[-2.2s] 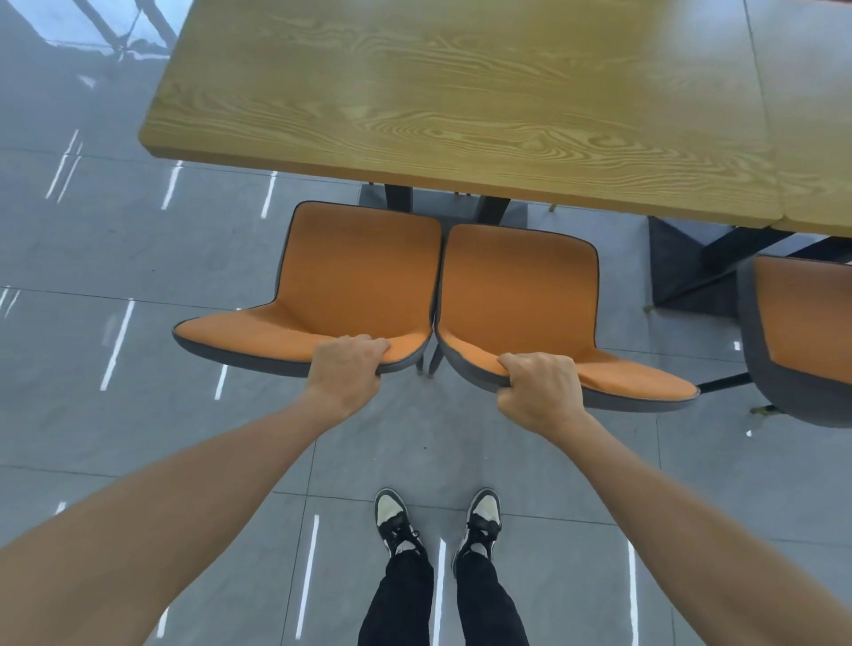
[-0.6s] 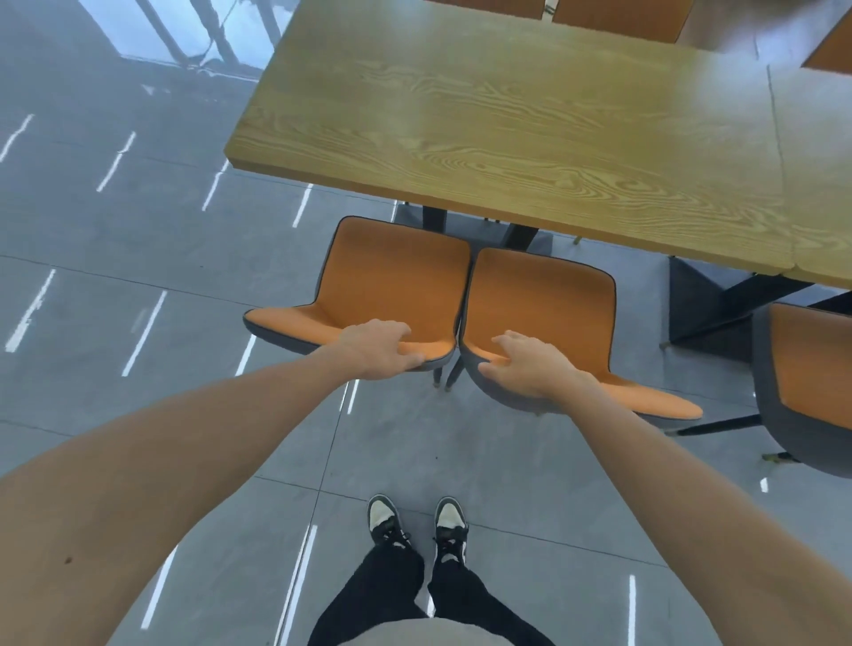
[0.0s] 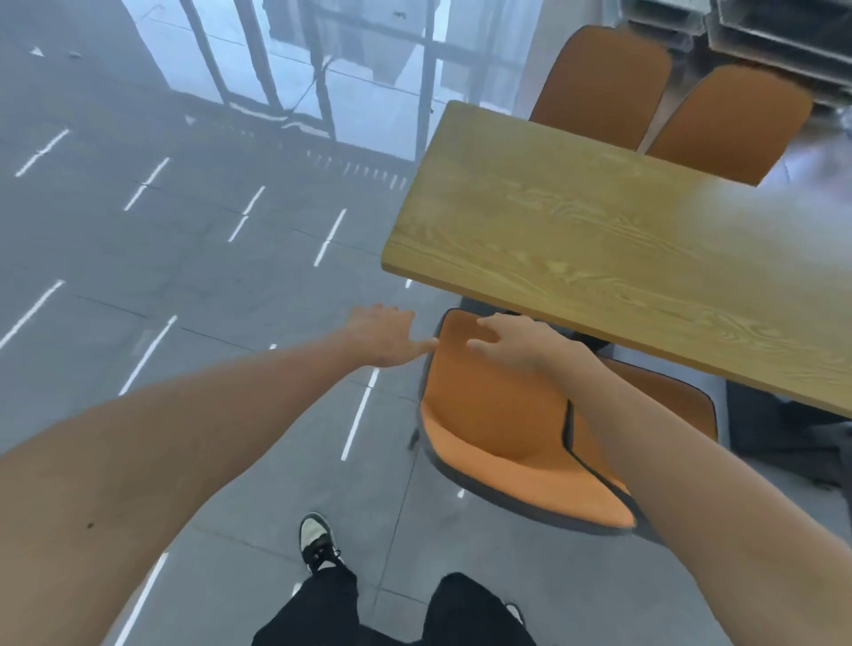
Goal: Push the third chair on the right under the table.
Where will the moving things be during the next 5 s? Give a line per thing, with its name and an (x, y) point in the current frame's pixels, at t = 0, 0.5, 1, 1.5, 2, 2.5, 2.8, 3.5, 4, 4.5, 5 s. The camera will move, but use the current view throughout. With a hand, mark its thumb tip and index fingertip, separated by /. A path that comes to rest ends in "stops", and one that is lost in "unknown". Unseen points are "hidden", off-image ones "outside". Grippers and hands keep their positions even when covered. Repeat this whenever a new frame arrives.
orange chair with grey back: (732, 123) (732, 123) (732, 123) (732, 123) (732, 123) (732, 123) (732, 123) (720, 153) (709, 173) (694, 189) (685, 209)
orange chair with grey back: (602, 88) (602, 88) (602, 88) (602, 88) (602, 88) (602, 88) (602, 88) (636, 96) (652, 80) (659, 68) (664, 63)
left hand: (436, 340)/(404, 319) (337, 168)/(321, 167) (373, 13)/(368, 16) outside outside (687, 9)/(717, 14) (696, 54)/(715, 68) (717, 85)/(722, 81) (717, 83)/(719, 84) (713, 80)/(713, 80) (711, 81)/(708, 86)
right hand: (470, 342)/(478, 323) (372, 177)/(390, 172) (405, 33)/(421, 36) outside outside (687, 19)/(700, 38) (673, 28)/(655, 72) (647, 54)/(646, 60) (654, 49)/(653, 51) (644, 48)/(652, 44) (642, 53)/(648, 52)

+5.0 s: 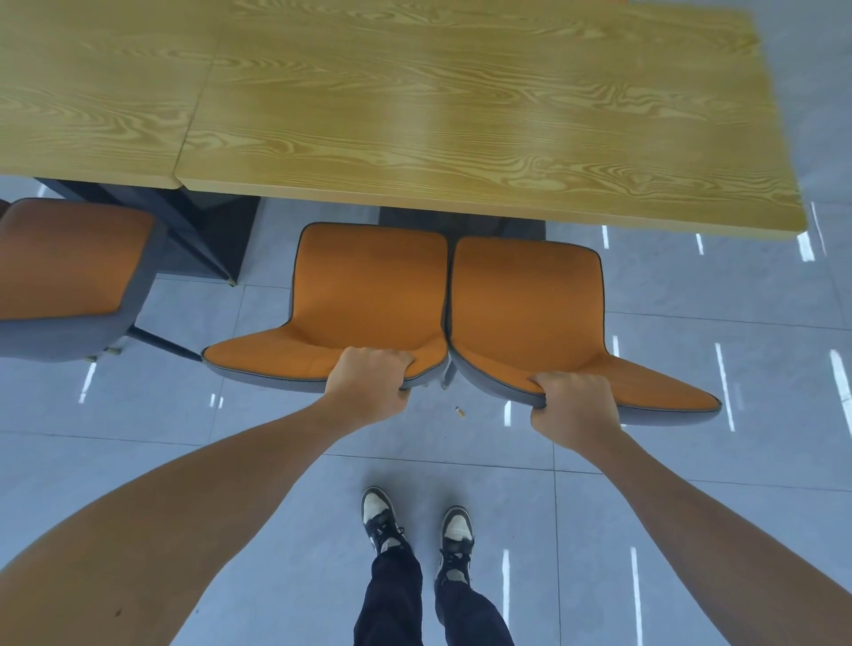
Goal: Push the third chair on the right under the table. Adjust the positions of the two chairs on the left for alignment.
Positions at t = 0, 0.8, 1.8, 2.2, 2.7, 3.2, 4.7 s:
orange chair with grey back: (538, 326) (555, 284) stops
orange chair with grey back: (73, 276) (73, 276) (73, 276) (73, 276) (60, 276) (62, 278) (72, 296)
left hand: (400, 380)/(401, 375) (239, 380)/(248, 352) outside outside outside outside outside
right hand: (558, 417)/(552, 413) (330, 354)/(346, 313) outside outside outside outside outside

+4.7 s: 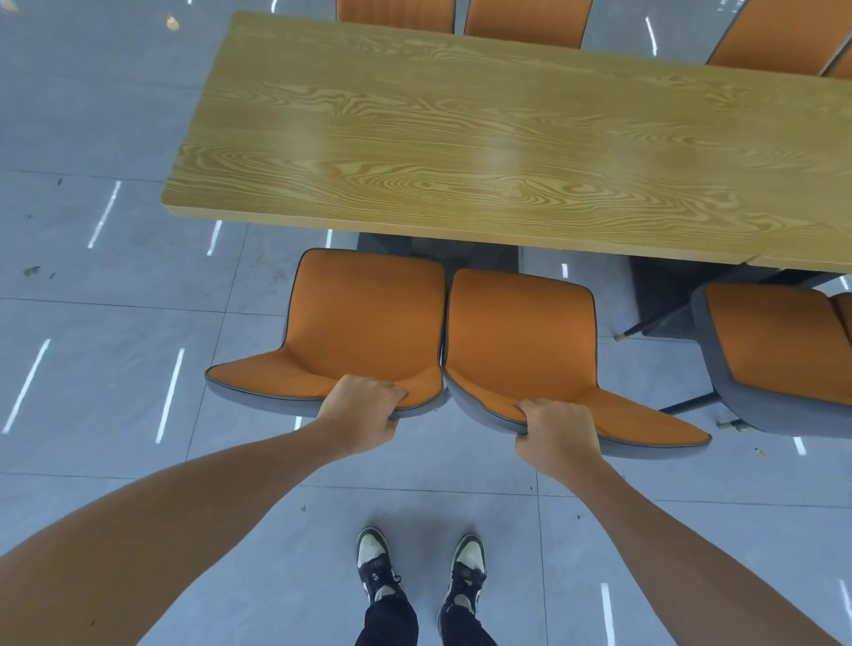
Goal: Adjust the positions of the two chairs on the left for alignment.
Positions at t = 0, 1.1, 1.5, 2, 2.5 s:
left hand: (379, 414)/(381, 415) (385, 416)/(395, 409) (384, 416)/(392, 411) (379, 422)/(388, 414) (381, 404)/(391, 394)
right hand: (540, 443)/(533, 438) (542, 428)/(540, 421) (551, 429)/(549, 422) (550, 429)/(549, 424) (543, 422)/(543, 417)

